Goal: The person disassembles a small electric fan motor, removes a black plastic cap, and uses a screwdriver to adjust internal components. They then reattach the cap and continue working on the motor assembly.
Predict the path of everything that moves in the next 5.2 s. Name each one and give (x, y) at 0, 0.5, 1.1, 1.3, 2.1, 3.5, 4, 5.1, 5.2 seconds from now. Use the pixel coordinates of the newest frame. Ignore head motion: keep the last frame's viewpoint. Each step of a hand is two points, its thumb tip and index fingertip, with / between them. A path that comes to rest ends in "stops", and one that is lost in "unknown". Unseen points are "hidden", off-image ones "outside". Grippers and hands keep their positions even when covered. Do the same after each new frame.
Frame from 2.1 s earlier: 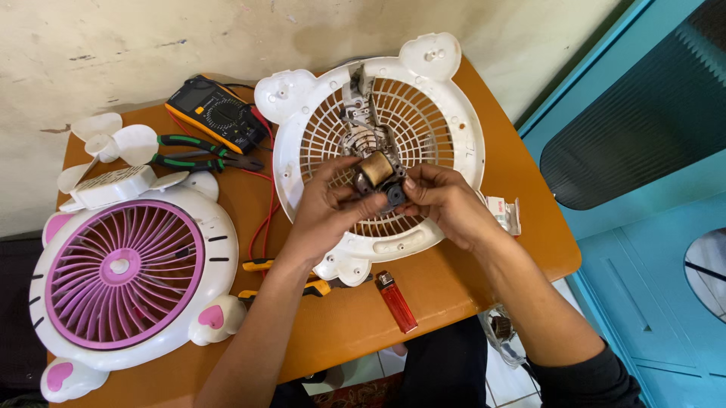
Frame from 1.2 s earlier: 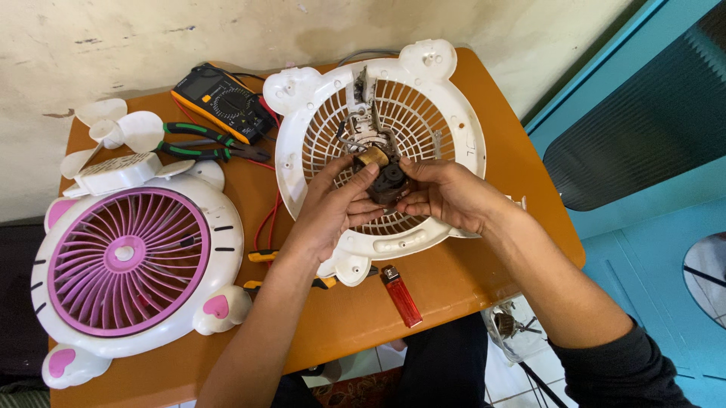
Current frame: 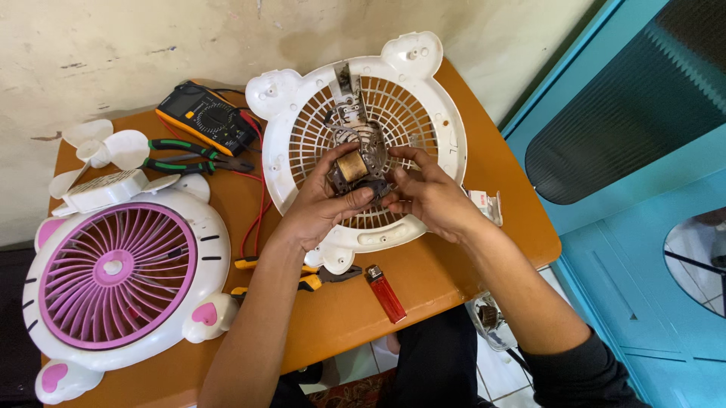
small fan motor with copper-colored coil: (355, 176) (361, 180) (395, 210) (406, 219) (421, 227) (423, 222) (432, 224) (356, 165) (350, 164)
white rear fan grille with ears: (363, 150) (363, 145) (379, 166) (382, 173) (399, 168) (398, 161) (410, 159) (375, 141) (372, 141)
left hand: (367, 193)/(357, 148) (373, 199)/(363, 152) (411, 235)/(402, 183) (417, 246)/(411, 194) (428, 253)/(431, 207) (433, 247)/(433, 197) (441, 250)/(444, 199) (374, 183)/(348, 136) (371, 183)/(346, 134)
right hand: (395, 170)/(388, 155) (393, 202)/(390, 177) (467, 259)/(467, 246) (496, 296)/(493, 284) (507, 293)/(506, 298) (527, 312)/(531, 312) (531, 326)/(500, 312) (399, 182)/(398, 167) (388, 180)/(392, 164)

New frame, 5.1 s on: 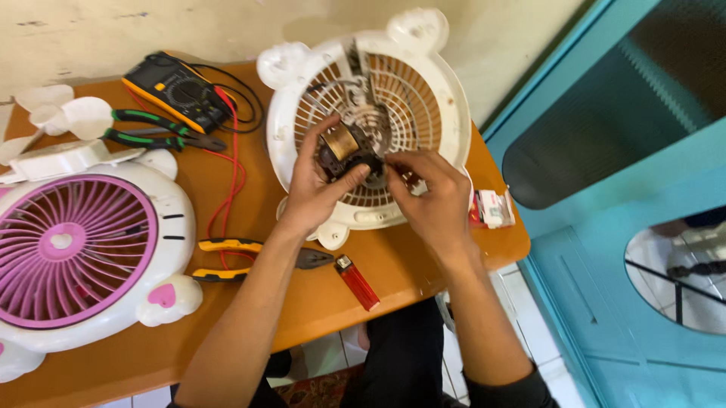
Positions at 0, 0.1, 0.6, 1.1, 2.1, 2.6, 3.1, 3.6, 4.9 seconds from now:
small fan motor with copper-colored coil: (346, 151) (340, 149) (328, 142) (336, 147) stops
white rear fan grille with ears: (368, 127) (365, 126) (348, 118) (351, 116) (351, 117) (350, 116) (349, 116) (350, 117) (355, 115)
small metal screw: (385, 163) (372, 159) (365, 154) (370, 158) (366, 162) (364, 161) (368, 162) hidden (370, 163)
left hand: (364, 171)/(340, 120) (361, 170)/(338, 117) (350, 160)/(322, 110) (357, 166)/(330, 115) (356, 168)/(329, 118) (357, 170)/(331, 119) (359, 177)/(337, 124) (355, 174)/(331, 121) (359, 169)/(334, 118)
right hand: (390, 170)/(391, 154) (379, 167)/(384, 150) (373, 163)/(376, 151) (375, 168)/(380, 156) (371, 171)/(375, 159) (369, 169)/(375, 160) (373, 161)/(378, 162) (363, 170)/(374, 158) (369, 171)/(379, 163)

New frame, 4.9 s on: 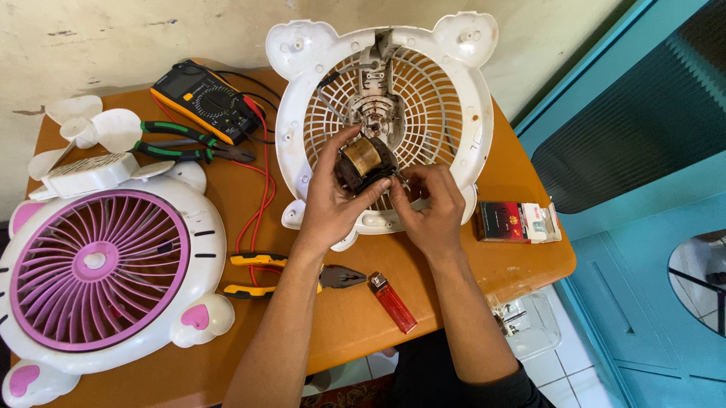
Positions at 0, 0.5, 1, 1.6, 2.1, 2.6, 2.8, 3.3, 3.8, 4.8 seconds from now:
small metal screw: (397, 175) (396, 174) (397, 176) (402, 178) (406, 179) (409, 183) (411, 181) (403, 185) (396, 189) (424, 172)
right hand: (395, 183)/(407, 175) (399, 182)/(407, 171) (400, 186)/(405, 180) (408, 186)/(407, 171) (411, 178)/(412, 167) (422, 180)/(416, 165) (424, 184)/(418, 168) (402, 185)/(406, 177) (402, 187)/(407, 178) (432, 174)/(445, 166)

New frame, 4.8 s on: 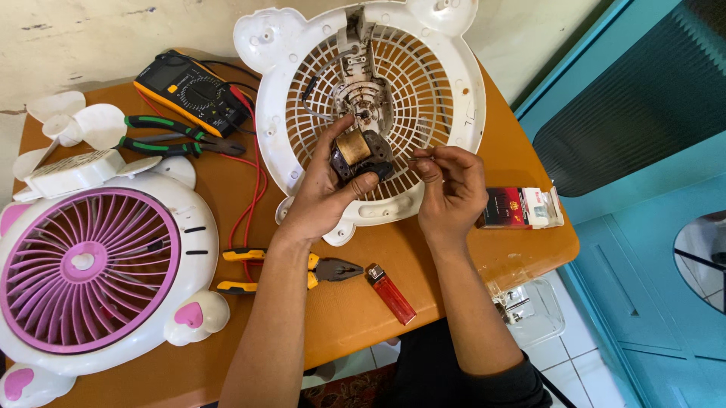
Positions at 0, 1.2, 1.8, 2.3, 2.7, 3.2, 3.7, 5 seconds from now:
small metal screw: (419, 159) (392, 168) stops
right hand: (427, 160)/(440, 151) (399, 171)/(401, 173) (408, 171)/(413, 167) (397, 167)/(405, 161) (398, 164)/(410, 185) (396, 172)/(402, 161) (399, 171)/(409, 164) (402, 166)/(413, 181)

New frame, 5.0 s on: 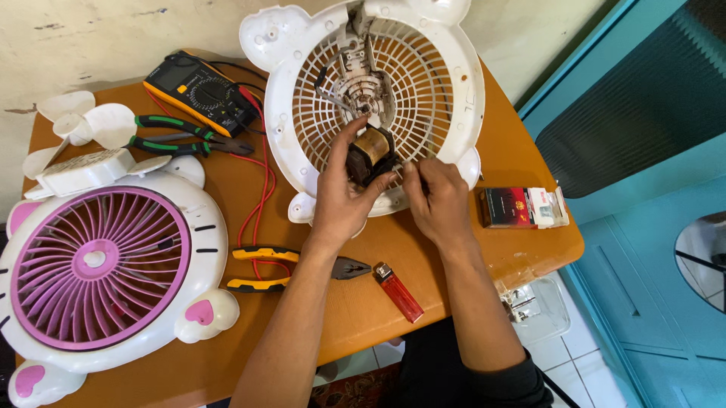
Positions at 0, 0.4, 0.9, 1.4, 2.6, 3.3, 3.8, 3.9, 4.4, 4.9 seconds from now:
small fan motor with copper-colored coil: (371, 153) (364, 146) (380, 158) (318, 133) (329, 127) (322, 127) stops
white rear fan grille with ears: (373, 102) (376, 106) (372, 120) (350, 111) (337, 93) (338, 89) (335, 88) (334, 89) (335, 88) (328, 88)
screwdriver with clear and yellow handle: hidden hidden hidden hidden (516, 117) (432, 141) (423, 140) stops
left hand: (394, 177)/(365, 118) (391, 167)/(353, 113) (403, 185)/(369, 123) (349, 147)/(298, 102) (357, 141)/(318, 89) (351, 135)/(305, 92) stops
right hand: (407, 166)/(418, 181) (446, 152)/(441, 150) (446, 192)/(441, 195) (493, 188)/(528, 158) (519, 118)/(538, 108) (441, 150)/(449, 130) (431, 152)/(442, 130) (433, 150)/(444, 129) (442, 141)/(450, 126) (426, 140)/(455, 133)

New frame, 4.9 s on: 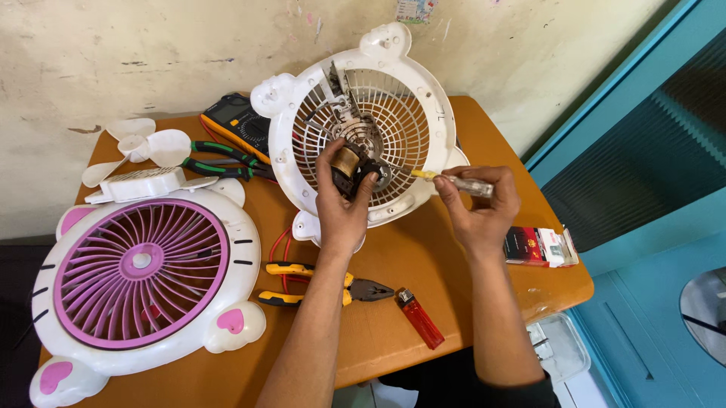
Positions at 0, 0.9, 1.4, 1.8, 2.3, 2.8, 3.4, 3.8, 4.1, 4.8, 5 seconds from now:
small fan motor with copper-colored coil: (352, 168) (368, 179) (370, 182) (367, 183) (367, 192) (370, 197) (369, 200) (370, 203) (371, 201) (367, 197) (372, 202)
white rear fan grille with ears: (361, 136) (359, 136) (360, 139) (359, 138) (359, 140) (359, 138) (363, 141) (368, 145) (367, 143) (366, 143) (371, 150)
screwdriver with clear and yellow handle: (440, 178) (436, 211) (438, 225) (433, 224) (441, 229) (436, 240) (435, 244) (440, 246) (434, 248) (431, 242) (436, 249)
left hand: (374, 176)/(342, 141) (388, 193)/(377, 152) (392, 199)/(368, 147) (388, 200)/(366, 160) (392, 208)/(378, 173) (391, 216)/(384, 181) (390, 216)/(383, 184) stops
right hand: (442, 179)/(467, 174) (439, 216)/(438, 214) (440, 234)/(449, 223) (441, 228)/(447, 240) (443, 237)/(447, 221) (446, 241)/(432, 253) (431, 247)/(438, 235) (436, 255)/(438, 246) (433, 256)/(438, 243) (432, 253)/(439, 238) (447, 245)/(432, 261)

